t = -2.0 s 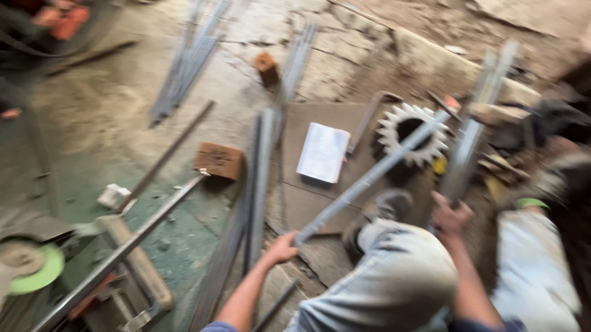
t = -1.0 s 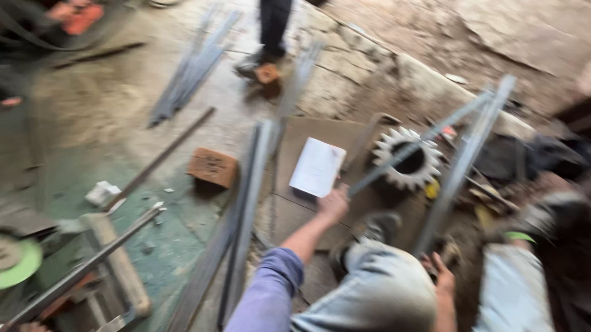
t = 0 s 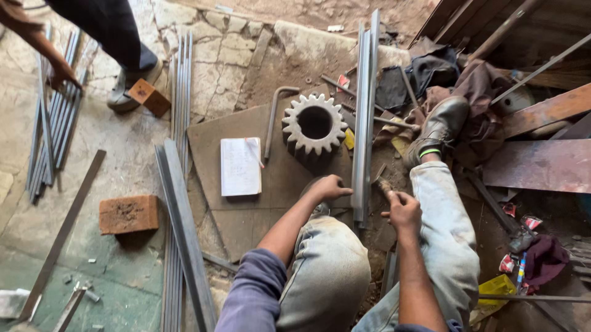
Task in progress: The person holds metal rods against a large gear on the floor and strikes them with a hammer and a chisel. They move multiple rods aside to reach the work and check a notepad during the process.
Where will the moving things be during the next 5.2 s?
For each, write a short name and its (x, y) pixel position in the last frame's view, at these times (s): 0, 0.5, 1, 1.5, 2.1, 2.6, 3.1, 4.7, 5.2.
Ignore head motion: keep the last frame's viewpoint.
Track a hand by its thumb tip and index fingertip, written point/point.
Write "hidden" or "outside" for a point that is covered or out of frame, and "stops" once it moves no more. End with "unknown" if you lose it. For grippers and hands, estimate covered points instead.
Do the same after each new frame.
hammer: (391, 196) (381, 190) (375, 193) (370, 186) (379, 190) (383, 192) (384, 194) hidden hidden
grey angled metal rod: hidden hidden (184, 204) (180, 217) (247, 161) (301, 134) (311, 128) (279, 151) (276, 155)
left hand: (351, 190)/(341, 186) (234, 204)/(230, 208) (198, 246)/(173, 240) (187, 251)/(176, 255) (241, 214)/(244, 229) (283, 199)/(267, 183) (312, 151)/(324, 155) (281, 188)/(271, 184) (275, 188)/(269, 185)
right hand: (391, 192)/(390, 194) (376, 191)/(377, 191) (371, 193)/(374, 192) (367, 189)/(373, 187) (378, 180)/(378, 180) (384, 182)/(382, 184) (385, 186)/(381, 188) unknown

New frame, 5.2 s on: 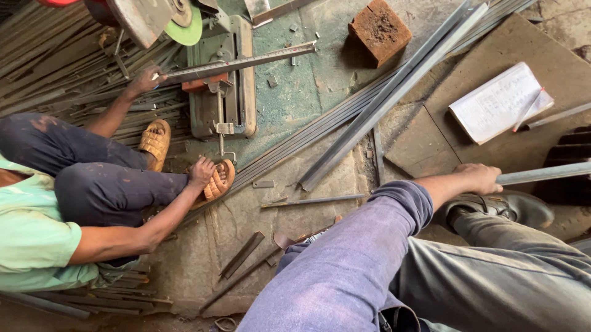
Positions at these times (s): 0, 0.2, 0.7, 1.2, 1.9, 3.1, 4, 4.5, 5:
hammer: hidden hidden hidden outside outside outside outside (573, 305) (568, 301)
grey angled metal rod: (549, 172) (557, 173) (581, 178) outside outside outside outside outside outside
left hand: (502, 190)/(497, 179) (504, 191)/(498, 180) (514, 198)/(514, 180) (541, 237)/(569, 225) outside (548, 231)/(515, 224) (505, 226)/(478, 223) outside outside

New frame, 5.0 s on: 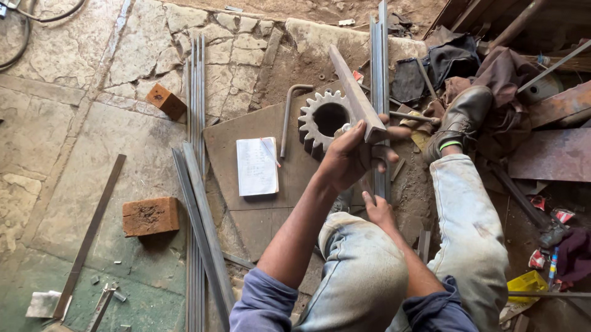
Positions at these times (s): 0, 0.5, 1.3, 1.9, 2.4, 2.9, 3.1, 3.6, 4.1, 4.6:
hammer: (366, 183) (366, 185) (396, 88) (372, 175) (387, 187) (380, 190) (372, 190) (368, 190) (416, 107) (365, 144)
grey angled metal rod: (355, 90) (348, 97) (303, 199) (309, 154) (353, 109) (349, 109) (342, 103) (342, 96) (314, 136) (333, 117)
left hand: (357, 118)/(388, 120) (337, 122)/(370, 134) (280, 260)/(282, 276) (305, 204)/(306, 213) (353, 142)/(368, 132) (353, 144)/(365, 131) (348, 136)/(358, 124) (346, 120)/(362, 122) (313, 174)/(323, 184) (319, 194)/(308, 188)
right hand: (365, 193)/(369, 200) (373, 192)/(367, 214) (388, 135)/(374, 140) (369, 204)/(380, 200) (381, 211)/(392, 205) (375, 212)/(385, 205) (368, 210)/(379, 207) (358, 211)/(363, 210) (403, 159)/(389, 163) (364, 169)/(369, 170)

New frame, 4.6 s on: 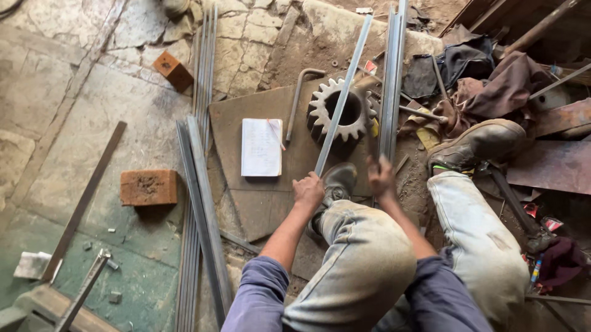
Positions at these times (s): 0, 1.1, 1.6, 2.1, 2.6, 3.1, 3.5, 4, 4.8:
hammer: (372, 134) (366, 183) (361, 182) (372, 149) (478, 71) (373, 156) (372, 154) (368, 168) (365, 162)
grey angled metal rod: (341, 104) (375, 79) (364, 85) (339, 102) (345, 81) (344, 86) (345, 104) (389, 68) (367, 75)
left hand: (320, 182)/(309, 175) (378, 105)/(414, 100) (355, 118)/(381, 115) (321, 163)/(325, 176) (327, 153)/(326, 166) (328, 154)/(326, 164) (331, 155)/(334, 162) (384, 102)/(399, 101) (358, 94)/(368, 98)
right hand: (369, 159)/(374, 161) (366, 184)/(365, 198) (362, 185)/(359, 200) (384, 173)/(368, 194) (430, 120)/(405, 108) (371, 185)/(382, 187) (370, 181)/(379, 185) (366, 184)/(377, 185) (363, 187)/(374, 189)

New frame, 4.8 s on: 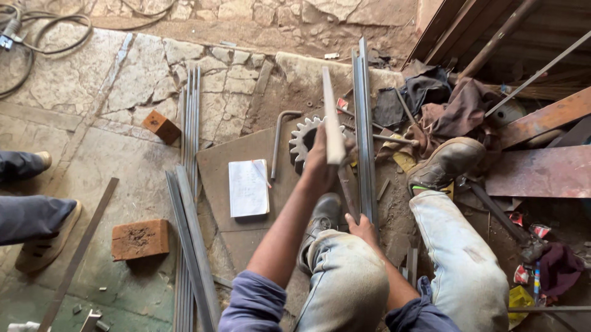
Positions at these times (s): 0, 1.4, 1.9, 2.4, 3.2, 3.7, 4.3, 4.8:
hammer: (347, 192) (361, 160) (346, 180) (351, 194) (345, 171) (398, 137) (358, 169) (382, 205)
grey angled metal rod: (331, 115) (324, 127) (319, 148) (340, 116) (310, 137) (320, 155) (297, 205) (336, 133)
left hand: (325, 131)/(336, 135) (308, 184)/(303, 196) (311, 197)/(316, 205) (341, 136)/(365, 128) (313, 163)/(316, 171) (293, 221)/(285, 228) (267, 273)/(260, 286) (326, 199)/(314, 192)
right hand: (346, 216)/(358, 217) (351, 182)/(361, 190) (353, 196)/(355, 214) (349, 198)/(352, 216) (354, 186)/(355, 208) (398, 163)/(384, 176) (351, 192)/(359, 204) (375, 213)/(374, 230)

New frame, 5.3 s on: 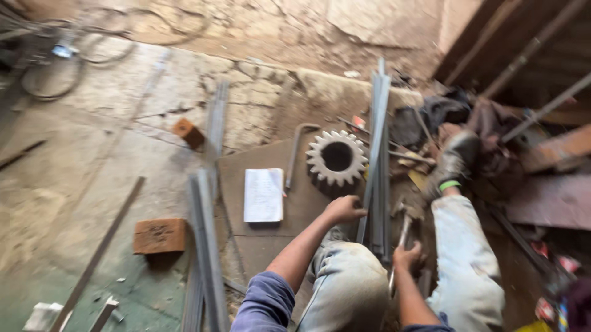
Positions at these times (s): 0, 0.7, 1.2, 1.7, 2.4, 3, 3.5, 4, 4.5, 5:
hammer: (403, 242) (424, 308) (424, 308) (424, 308) (424, 308) (346, 224) (323, 229) (343, 242) (383, 244) (392, 226)
grey angled metal rod: (374, 161) (362, 158) stops
grey angled metal rod: hidden hidden hidden hidden hidden (183, 242) (182, 260) (178, 264) (255, 185) (311, 163)
left hand: (368, 215)/(361, 208) (438, 317)/(425, 288) outside outside outside (191, 247)/(189, 249) (187, 300)/(183, 302) (179, 295)/(181, 306) (247, 247)/(244, 252) (298, 215)/(294, 218)
right hand: (398, 234)/(414, 234) (429, 86)/(428, 81) (448, 104)/(454, 100) (431, 149)/(432, 129) (393, 209)/(394, 198) (362, 241)/(373, 237) (366, 231)/(370, 227) (391, 227)/(390, 213) (406, 223)/(406, 221) (412, 218)/(408, 217)

